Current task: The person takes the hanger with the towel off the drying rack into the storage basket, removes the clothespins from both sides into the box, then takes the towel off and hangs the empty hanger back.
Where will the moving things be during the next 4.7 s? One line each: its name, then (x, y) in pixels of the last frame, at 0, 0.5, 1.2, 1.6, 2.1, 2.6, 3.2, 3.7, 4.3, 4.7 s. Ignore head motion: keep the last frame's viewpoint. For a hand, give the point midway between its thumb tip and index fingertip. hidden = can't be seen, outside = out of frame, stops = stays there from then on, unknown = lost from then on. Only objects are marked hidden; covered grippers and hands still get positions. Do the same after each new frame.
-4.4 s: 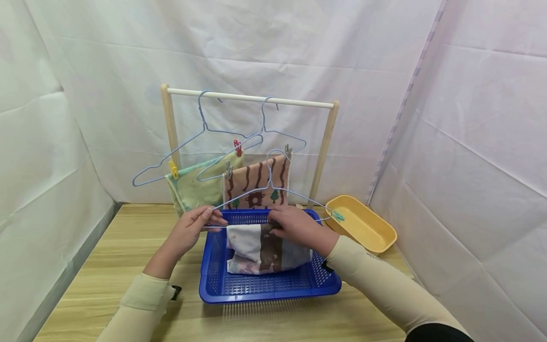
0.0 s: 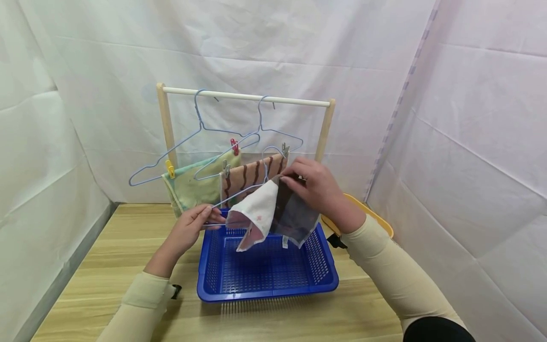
white, brown and gray towel: (277, 213) (281, 208) (286, 206) (289, 211) (287, 226) (285, 232) (280, 244) (275, 260) (271, 266) (270, 270)
right hand: (282, 178) (286, 172) (290, 166) (294, 171) (287, 191) (283, 201) (278, 221) (276, 242) (267, 259) (264, 268)

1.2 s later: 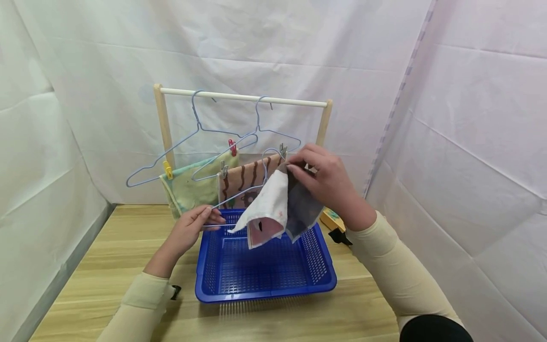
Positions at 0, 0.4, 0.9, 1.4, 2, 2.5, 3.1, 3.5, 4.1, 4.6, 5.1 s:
white, brown and gray towel: (284, 206) (287, 211) (285, 226) (283, 232) (278, 244) (273, 260) (269, 266) (269, 270) (268, 272) (269, 263) (269, 263)
right hand: (288, 167) (292, 171) (285, 191) (281, 202) (276, 221) (274, 242) (265, 259) (262, 269) (262, 271) (270, 252) (304, 224)

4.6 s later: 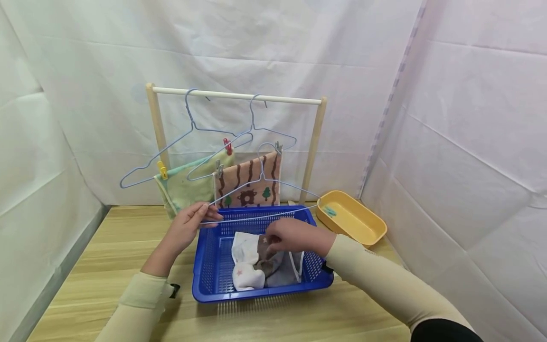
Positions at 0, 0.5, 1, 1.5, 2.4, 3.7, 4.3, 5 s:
blue wire hanger: (262, 186) (261, 185) (257, 182) (251, 178) (259, 152) (298, 128) (300, 140) (301, 141)
left hand: (211, 209) (209, 208) (205, 208) (198, 205) (206, 183) (253, 152) (260, 162) (263, 171)
right hand: (266, 251) (300, 222) (309, 225) stops

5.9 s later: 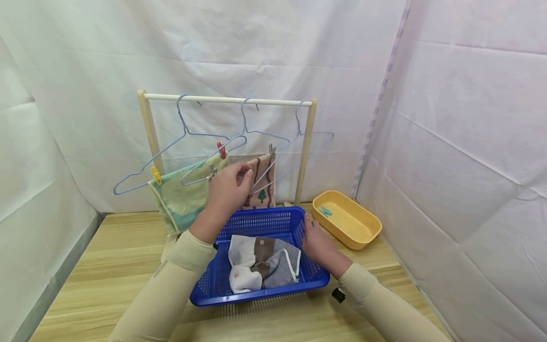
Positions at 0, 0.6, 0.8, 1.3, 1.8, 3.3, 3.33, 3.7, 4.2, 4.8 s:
blue wire hanger: (245, 139) (245, 139) (245, 139) (245, 137) (245, 137) (226, 124) (226, 123) (216, 120) (205, 117) (207, 132)
peach towel with brown stripes: (258, 187) (258, 187) (258, 187) (255, 183) (255, 182) (250, 178) (251, 178) (242, 176) (235, 180) (228, 198)
gray clothespin: (272, 150) (272, 150) (272, 150) (273, 149) (274, 149) (268, 139) (268, 140) (262, 136) (261, 137) (264, 157)
gray clothespin: (213, 175) (213, 175) (213, 175) (214, 173) (213, 173) (193, 165) (193, 165) (182, 163) (168, 162) (164, 175)
left hand: (250, 169) (209, 155) (203, 158) (201, 164) (199, 163) (173, 155) (172, 155) (160, 153) (145, 151) (140, 162)

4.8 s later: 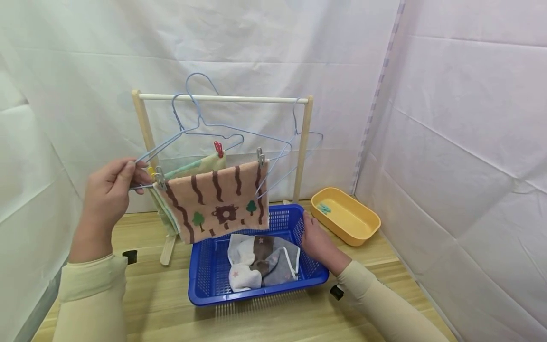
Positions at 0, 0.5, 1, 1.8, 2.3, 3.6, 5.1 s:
blue wire hanger: (203, 133) (206, 143) (209, 156) (228, 175) (240, 179) (246, 187) (249, 189)
peach towel with brown stripes: (220, 201) (216, 213) (217, 219) (232, 234) (238, 237) (243, 239) (245, 239)
gray clothespin: (261, 156) (263, 176) (264, 187) (277, 209) (285, 209) (290, 213) (291, 214)
gray clothespin: (161, 178) (158, 191) (159, 197) (177, 212) (190, 214) (203, 219) (207, 221)
left hand: (136, 165) (137, 175) (140, 184) (161, 195) (176, 198) (187, 208) (191, 210)
right hand: (306, 222) (305, 222) (306, 222) (306, 223) (306, 222) (311, 232) (288, 213)

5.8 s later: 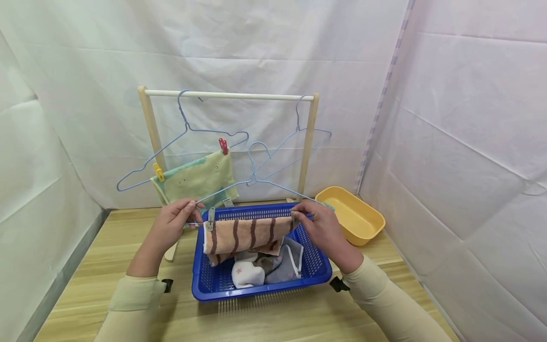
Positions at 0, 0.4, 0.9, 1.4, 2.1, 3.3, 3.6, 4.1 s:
gray clothespin: (295, 215) (295, 215) (295, 211) (298, 204) (303, 199) (332, 180) (332, 182) (336, 183)
right hand: (293, 215) (293, 213) (294, 210) (296, 204) (302, 200) (330, 181) (330, 182) (336, 186)

